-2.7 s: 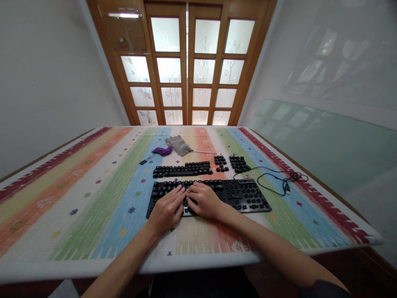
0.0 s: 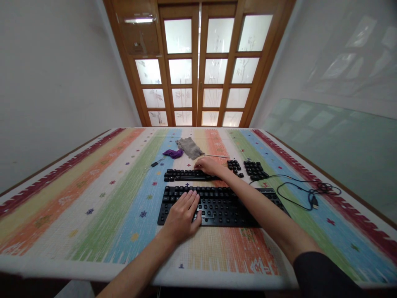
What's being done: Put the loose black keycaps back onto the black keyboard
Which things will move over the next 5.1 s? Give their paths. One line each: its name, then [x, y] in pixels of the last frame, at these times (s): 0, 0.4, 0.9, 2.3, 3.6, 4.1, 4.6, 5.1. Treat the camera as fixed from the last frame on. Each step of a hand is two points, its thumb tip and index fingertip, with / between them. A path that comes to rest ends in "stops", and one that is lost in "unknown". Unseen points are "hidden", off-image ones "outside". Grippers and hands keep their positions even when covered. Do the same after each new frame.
pair of black keycaps: [197, 167] [197, 165] [199, 170] [208, 196] stops
left hand: [199, 211]/[202, 197] [198, 211]/[202, 197] [199, 211]/[203, 197] [205, 202]/[206, 196] [204, 203]/[206, 204] stops
right hand: [197, 169]/[194, 171] [196, 167]/[192, 165] [199, 171]/[193, 169] [209, 202]/[204, 189] [210, 202]/[208, 204] stops

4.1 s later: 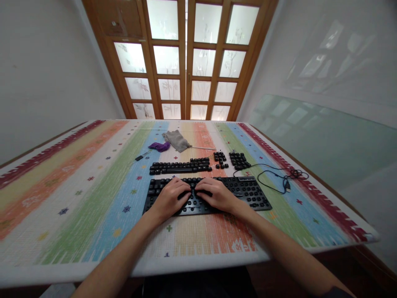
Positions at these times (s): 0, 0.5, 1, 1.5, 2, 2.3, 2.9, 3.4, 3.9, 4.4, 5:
left hand: [190, 193]/[193, 193] [190, 192]/[193, 193] [190, 193]/[195, 194] [193, 197]/[194, 195] [192, 199]/[195, 195] [192, 198]/[197, 193] [193, 198]/[197, 193] [196, 201]/[195, 185] [202, 207]/[197, 186] [202, 206]/[196, 184] [203, 209]/[199, 183]
right hand: [198, 193]/[194, 192] [196, 192]/[192, 192] [198, 192]/[192, 193] [196, 192]/[192, 193] [196, 191]/[193, 193] [197, 191]/[193, 195] [197, 192]/[197, 197] [203, 188]/[197, 191] [196, 160]/[193, 160] [191, 159]/[190, 160] [190, 159]/[190, 161]

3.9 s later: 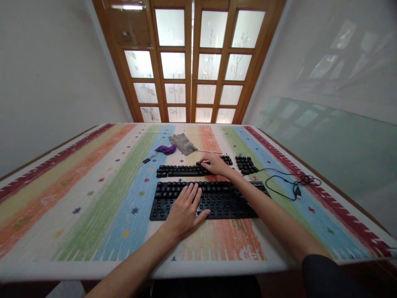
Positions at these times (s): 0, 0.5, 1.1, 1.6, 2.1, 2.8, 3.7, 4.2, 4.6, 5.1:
pair of black keycaps: hidden hidden [198, 162] [196, 158] [201, 166] [206, 181] [212, 194] stops
left hand: [209, 211]/[203, 190] [209, 211]/[202, 188] [210, 213]/[205, 187] [211, 213]/[204, 188] [211, 216]/[204, 189] [208, 195]/[208, 188] [209, 197]/[210, 197] [209, 196]/[213, 195] [209, 195]/[211, 199] [209, 196]/[211, 200]
right hand: [202, 164]/[199, 164] [197, 162]/[196, 163] [196, 163]/[196, 165] [195, 158]/[193, 161] [201, 168]/[196, 167] [206, 185]/[201, 180] [213, 200]/[212, 201] [215, 197]/[211, 193] stops

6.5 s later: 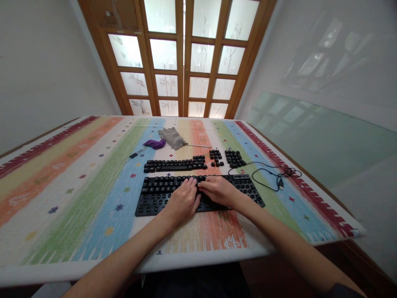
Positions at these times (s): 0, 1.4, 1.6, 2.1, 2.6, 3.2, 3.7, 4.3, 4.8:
pair of black keycaps: [196, 157] hidden hidden [196, 157] [196, 156] [194, 156] [204, 161] [207, 180] [203, 182]
left hand: [199, 196]/[200, 186] [210, 210]/[202, 185] [209, 210]/[205, 185] [210, 211]/[204, 184] [209, 211]/[204, 184] [208, 209]/[201, 186] [206, 209]/[201, 186] [204, 203]/[202, 185] [203, 190]/[205, 188]
right hand: [201, 189]/[201, 191] [198, 157]/[196, 158] [197, 157]/[196, 158] [198, 157]/[195, 158] [197, 157]/[193, 159] [195, 157]/[190, 157] [205, 162]/[199, 157] [210, 186]/[203, 182] [210, 188]/[202, 187]

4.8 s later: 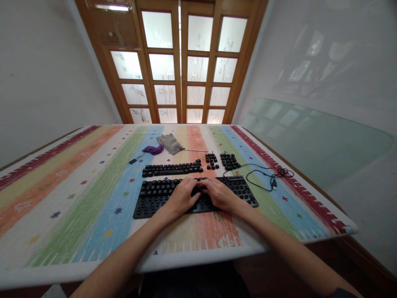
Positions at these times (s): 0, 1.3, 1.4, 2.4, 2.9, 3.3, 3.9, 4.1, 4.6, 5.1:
right hand: [204, 189]/[197, 189] [207, 191]/[203, 188] [207, 191]/[203, 188] [205, 190]/[202, 190] [206, 190]/[201, 190] [208, 191]/[202, 192] [207, 191]/[202, 194] [206, 190]/[202, 191] [204, 170]/[200, 171] [201, 161]/[197, 163]

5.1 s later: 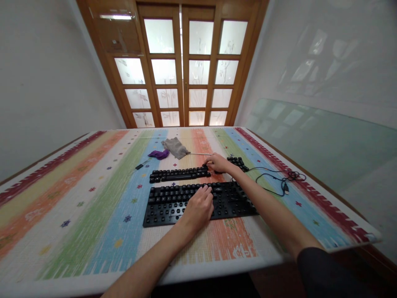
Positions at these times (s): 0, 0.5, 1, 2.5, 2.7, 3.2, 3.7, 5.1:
wide black keycap: [205, 166] [205, 165] [206, 164] [217, 191] stops
left hand: [210, 201]/[214, 199] [210, 200]/[215, 196] [219, 210]/[216, 194] [221, 211]/[214, 191] [220, 211]/[214, 191] [220, 211]/[210, 191] [217, 210]/[210, 191] [216, 211]/[213, 197]
right hand: [208, 165]/[204, 167] [208, 165]/[203, 167] [209, 166]/[205, 166] [228, 197]/[217, 194] [228, 197]/[217, 194] [228, 197]/[216, 193] [228, 197]/[216, 193] [220, 202]/[216, 197]

